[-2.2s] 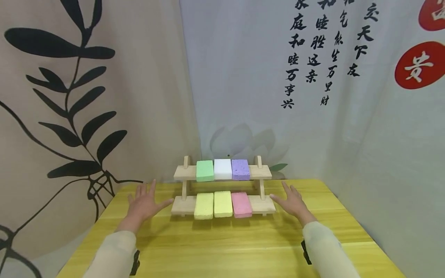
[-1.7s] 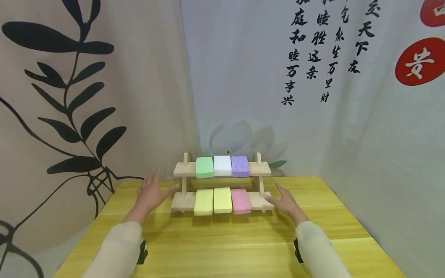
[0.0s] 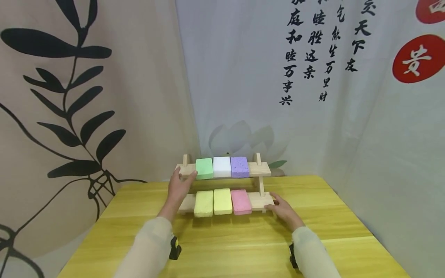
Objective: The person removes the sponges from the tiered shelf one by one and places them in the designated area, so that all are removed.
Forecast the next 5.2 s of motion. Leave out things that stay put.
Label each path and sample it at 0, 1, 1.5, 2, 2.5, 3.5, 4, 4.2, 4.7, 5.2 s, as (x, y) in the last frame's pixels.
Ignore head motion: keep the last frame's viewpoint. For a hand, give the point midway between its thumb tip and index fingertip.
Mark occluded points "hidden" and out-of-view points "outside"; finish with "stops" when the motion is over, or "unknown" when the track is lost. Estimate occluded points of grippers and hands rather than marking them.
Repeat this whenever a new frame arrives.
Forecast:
green sponge: (204, 168) (204, 168) (204, 168) (203, 168) (198, 169) (162, 157) (148, 173) (151, 181) (155, 195) (159, 200)
left hand: (182, 168) (198, 170) (201, 172) (200, 173) (193, 173) (156, 162) (142, 178) (144, 185) (148, 199) (151, 204)

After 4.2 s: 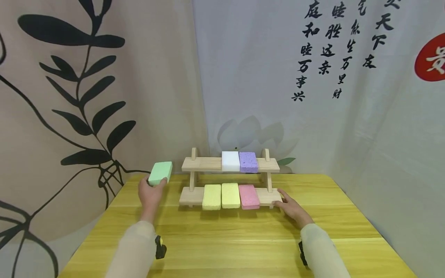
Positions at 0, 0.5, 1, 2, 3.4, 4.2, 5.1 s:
green sponge: (161, 173) (164, 187) (167, 192) (169, 196) stops
left hand: (153, 177) (157, 191) (159, 196) (157, 196) (223, 159) (229, 164) (225, 164)

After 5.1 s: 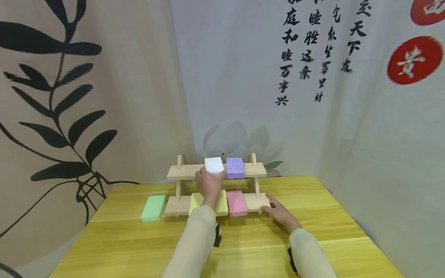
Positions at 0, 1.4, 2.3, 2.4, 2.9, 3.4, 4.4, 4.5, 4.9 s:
white sponge: (214, 167) (181, 154) (137, 171) (134, 176) (127, 196) (129, 205) (133, 210) stops
left hand: (211, 171) (177, 158) (131, 175) (128, 180) (122, 199) (123, 207) (121, 197) (123, 192) (149, 173)

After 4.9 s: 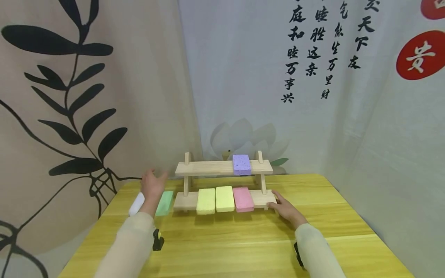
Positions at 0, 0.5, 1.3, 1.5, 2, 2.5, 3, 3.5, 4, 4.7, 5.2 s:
purple sponge: (241, 164) (241, 164) (241, 164) (241, 164) (241, 164) (239, 165) (233, 164) (223, 163) (209, 159) (182, 153) (155, 152)
left hand: (157, 169) (193, 158) (236, 165) (238, 167) (239, 168) (236, 168) (228, 168) (218, 167) (202, 163) (175, 157) (147, 157)

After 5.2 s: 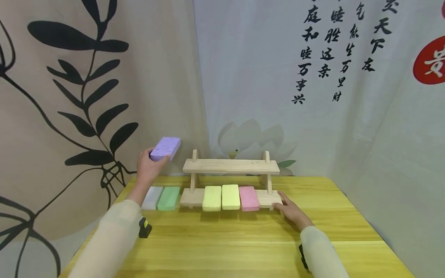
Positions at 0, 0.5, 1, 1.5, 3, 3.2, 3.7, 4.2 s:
purple sponge: (165, 148) (144, 160) (130, 173) (127, 186) (129, 197) (131, 199) stops
left hand: (157, 152) (135, 163) (121, 177) (117, 189) (119, 200) (118, 199) (117, 191) (129, 182)

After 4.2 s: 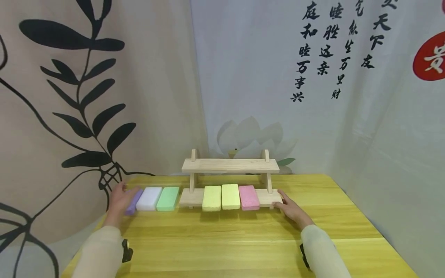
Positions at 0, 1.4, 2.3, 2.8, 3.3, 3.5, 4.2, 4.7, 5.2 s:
yellow sponge: (212, 198) (212, 198) (212, 198) (212, 197) (211, 198) (208, 198) (199, 197) (192, 197) (182, 200)
left hand: (128, 183) (189, 186) (207, 202) (209, 204) (207, 204) (204, 204) (195, 203) (187, 202) (177, 205)

